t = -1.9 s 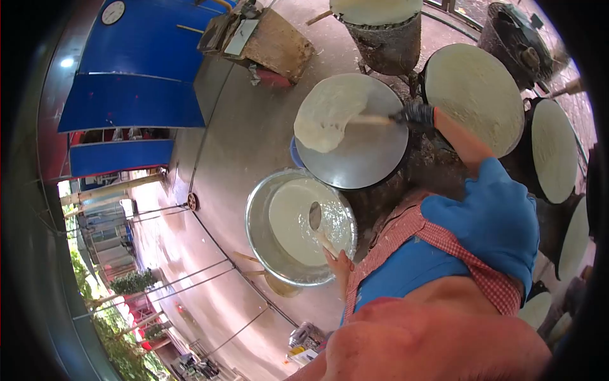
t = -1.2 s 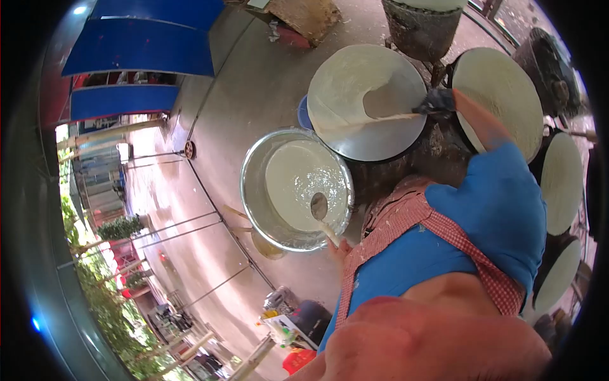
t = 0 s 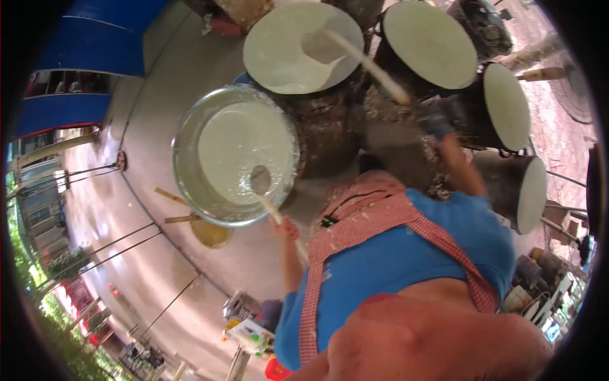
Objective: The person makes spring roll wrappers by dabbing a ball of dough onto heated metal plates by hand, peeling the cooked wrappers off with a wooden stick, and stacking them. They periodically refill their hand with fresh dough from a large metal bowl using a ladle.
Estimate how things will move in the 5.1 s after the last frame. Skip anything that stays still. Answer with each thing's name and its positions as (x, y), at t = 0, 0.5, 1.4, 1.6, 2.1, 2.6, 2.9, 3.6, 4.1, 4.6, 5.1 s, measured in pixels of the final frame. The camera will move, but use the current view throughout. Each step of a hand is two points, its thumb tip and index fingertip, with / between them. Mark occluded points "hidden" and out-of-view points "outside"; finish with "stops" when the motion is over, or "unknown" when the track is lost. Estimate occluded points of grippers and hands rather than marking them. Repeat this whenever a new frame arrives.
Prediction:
metal ladle with pale handle: (272, 208) (262, 234) (280, 199) (287, 188) (298, 170) (276, 181) (274, 181) (298, 79) (299, 140) (254, 194) (189, 194)
long flat wooden spreading stick: (373, 69) (347, 87) (323, 92) (363, 47) (347, 15) (333, 62) (364, 22) (354, 64) (305, 92) (274, 165) (257, 177)
left hand: (288, 218)/(272, 212) (279, 251)/(281, 254) (290, 229)/(296, 239) (299, 214)/(305, 223) (294, 222)/(298, 233) (281, 200)/(281, 211) (275, 191)/(275, 203) (304, 81)/(304, 91) (293, 148)/(299, 159) (258, 194)/(258, 196) (192, 196)/(194, 208)
right hand: (408, 117)/(404, 110) (357, 126)/(355, 122) (354, 99)/(353, 95) (381, 75)/(378, 74) (354, 27)/(356, 31) (356, 90)/(358, 84) (375, 44)/(376, 49) (383, 88)/(383, 86) (367, 114)/(365, 103) (300, 148)/(305, 139) (288, 196)/(292, 182)

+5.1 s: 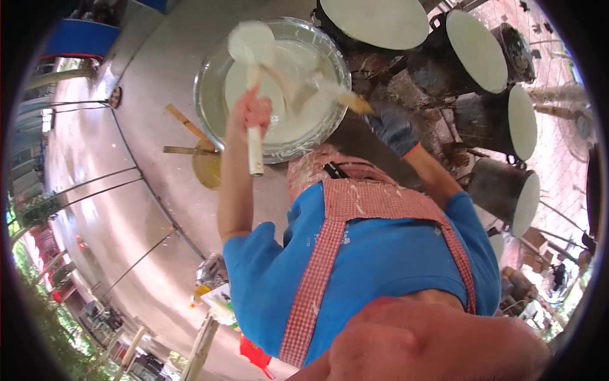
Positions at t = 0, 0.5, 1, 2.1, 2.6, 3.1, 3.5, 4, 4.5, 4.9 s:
metal ladle with pale handle: (253, 84) (213, 28) (436, 104) (416, 328) (443, 319) (451, 283) (449, 284) (453, 269) (455, 250) (458, 241)
long flat wooden spreading stick: (335, 92) (292, 27) (432, 141) (388, 330) (403, 329) (383, 332) (390, 326) (408, 319) (400, 326) (401, 316)
left hand: (255, 88)/(254, 103) (207, 50)/(203, 59) (429, 100)/(429, 109) (417, 316)/(418, 328) (444, 310)/(445, 320) (454, 271)/(454, 282) (450, 272)/(452, 282) (449, 261)/(453, 263) (448, 243)/(453, 245) (449, 238)/(454, 235)
right hand: (367, 119)/(371, 108) (345, 86)/(346, 82) (419, 189)/(419, 186) (377, 315)/(376, 318) (394, 317)/(389, 318) (389, 316)/(389, 312) (386, 314)/(384, 313) (385, 321)/(386, 317) (385, 327)/(384, 324) (383, 326)/(382, 323)

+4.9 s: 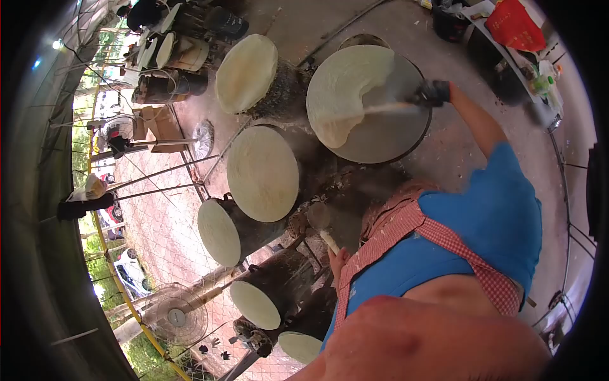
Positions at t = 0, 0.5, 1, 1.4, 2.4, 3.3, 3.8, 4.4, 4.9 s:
metal ladle with pale handle: (326, 236) (328, 244) (316, 245) (298, 270) (335, 239) (324, 244) (319, 222) (356, 175) (302, 238)
long flat wooden spreading stick: (379, 110) (374, 98) (460, 159) (400, 166) (388, 169) (387, 135) (403, 120) (395, 156) (335, 179)
left hand: (344, 247)/(333, 240) (345, 257)/(334, 250) (327, 260)/(322, 253) (307, 292)/(309, 285) (338, 263)/(334, 272) (327, 263)/(324, 271) (321, 234)/(321, 241) (359, 184)/(359, 187) (308, 246)/(309, 237)
right hand: (409, 97)/(410, 100) (406, 90)/(408, 93) (466, 222)/(462, 217) (417, 206)/(417, 197) (426, 179)/(427, 169) (411, 161)/(412, 158) (429, 134)/(430, 127) (420, 192)/(420, 178) (374, 199)/(372, 184)

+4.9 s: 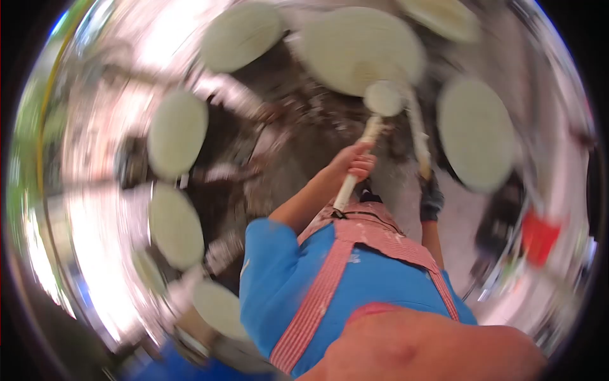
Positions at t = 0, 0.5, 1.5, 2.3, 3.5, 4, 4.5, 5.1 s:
metal ladle with pale handle: (371, 133) (270, 240) (260, 268) (274, 295) (259, 299) (251, 305) (243, 310) (255, 310)
long flat wooden spreading stick: (418, 133) (236, 152) (219, 192) (174, 235) (114, 199) hidden hidden (124, 249)
thin round cooked wrapper: (176, 225) (176, 225) (176, 225) (176, 225) (138, 217) (137, 252) (139, 279) (150, 273)
left hand: (368, 145)/(376, 141) (276, 243)/(277, 240) (271, 269)/(264, 267) (285, 297)/(282, 298) (269, 301)/(276, 306) unknown
right hand: (423, 180)/(433, 171) (287, 154)/(286, 144) (233, 156)/(225, 152) (180, 236)/(182, 231) (120, 199)/(115, 190) unknown

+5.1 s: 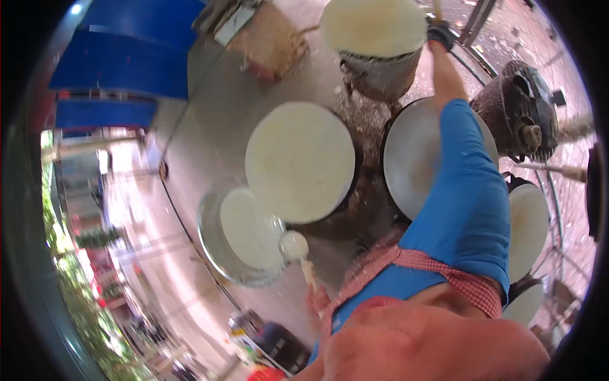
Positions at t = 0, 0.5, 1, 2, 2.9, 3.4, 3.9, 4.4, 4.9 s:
metal ladle with pale handle: (304, 266) (249, 273) (263, 266) (197, 299) (445, 165) (434, 135) (361, 213) (364, 215) (348, 242)
long flat wooden spreading stick: (437, 11) (258, 205) (276, 258) (245, 280) (477, 215) (491, 181) (448, 171) (484, 176) (446, 176)
left hand: (309, 284)/(318, 291) (258, 285)/(257, 281) (265, 264)/(264, 270) (209, 309)/(217, 311) (445, 179)/(444, 156) (426, 168)/(424, 133) (355, 236)/(355, 211) (359, 239)/(355, 215) (353, 267)/(344, 247)
right hand: (426, 20)/(437, 26) (278, 197)/(275, 185) (295, 266)/(300, 258) (296, 300)/(297, 292) (469, 256)/(477, 245) (475, 219)/(478, 211) (448, 212)/(449, 204) (479, 207)/(479, 203) (467, 210)/(466, 209)

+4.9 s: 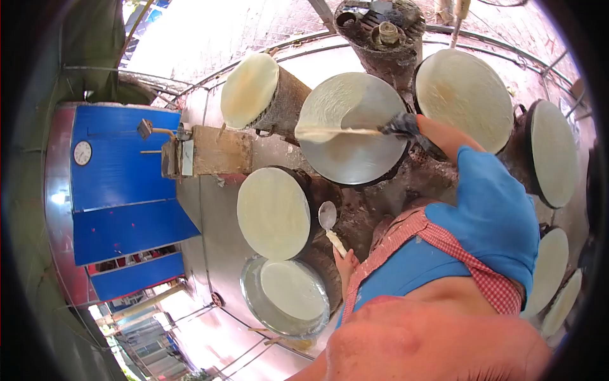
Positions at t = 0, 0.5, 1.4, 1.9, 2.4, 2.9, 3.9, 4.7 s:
metal ladle with pale handle: (332, 235) (341, 252) (341, 273) (323, 296) (318, 307) (341, 284) (354, 265) (327, 243)
long flat wooden spreading stick: (344, 131) (351, 138) (415, 139) (381, 193) (392, 152) (391, 157) (355, 147) (384, 139)
left hand: (351, 251)/(334, 242) (360, 262)/(345, 257) (357, 285)/(345, 277) (334, 309)/(334, 317) (332, 324)/(330, 311) (347, 300)/(347, 310) (360, 280)/(355, 290) (329, 253)/(330, 247)
right hand: (386, 132)/(388, 133) (385, 120)/(385, 119) (471, 119)/(469, 119) (405, 218)/(406, 209) (408, 185)/(409, 181) (407, 179)/(406, 169) (393, 155)/(396, 147) (411, 150)/(411, 143)

